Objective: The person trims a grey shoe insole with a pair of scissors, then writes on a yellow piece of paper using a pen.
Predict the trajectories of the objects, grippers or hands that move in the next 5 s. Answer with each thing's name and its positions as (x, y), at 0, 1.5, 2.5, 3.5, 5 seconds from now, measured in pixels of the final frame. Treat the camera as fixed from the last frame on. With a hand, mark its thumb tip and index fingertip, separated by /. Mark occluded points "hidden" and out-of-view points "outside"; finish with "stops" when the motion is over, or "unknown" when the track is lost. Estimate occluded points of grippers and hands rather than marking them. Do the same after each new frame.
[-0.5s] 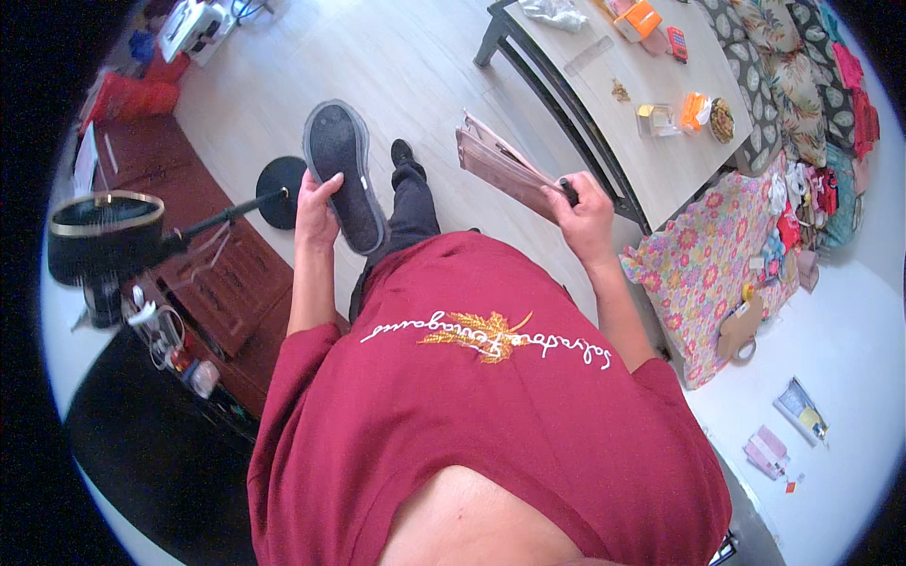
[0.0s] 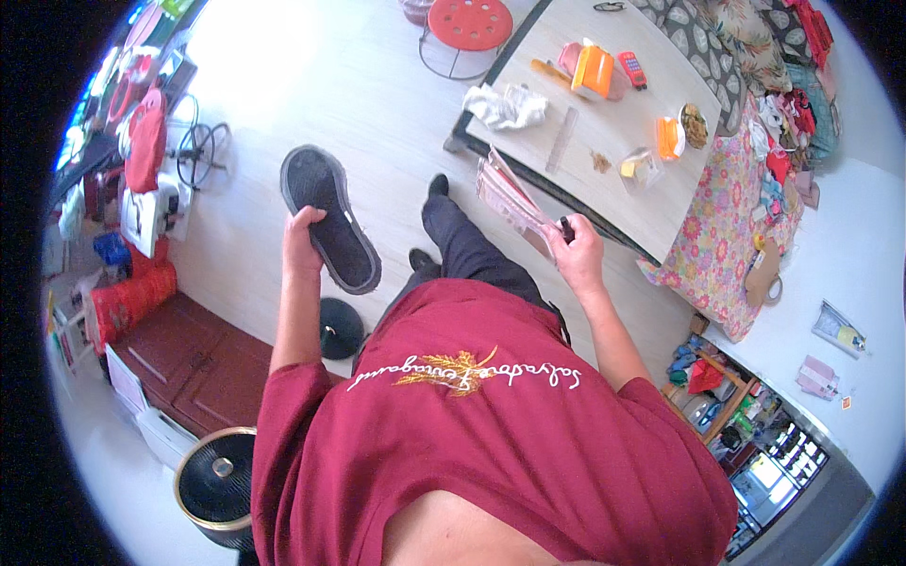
grey shoe insole: (330, 218) outside outside outside (584, 10)
pink pencil pouch: (514, 201) outside outside (643, 39) (643, 39)
small black stick-shaped item: (568, 229) outside outside (596, 16) hidden
right hand: (548, 229)/(562, 229) outside outside (599, 13)/(602, 28) outside

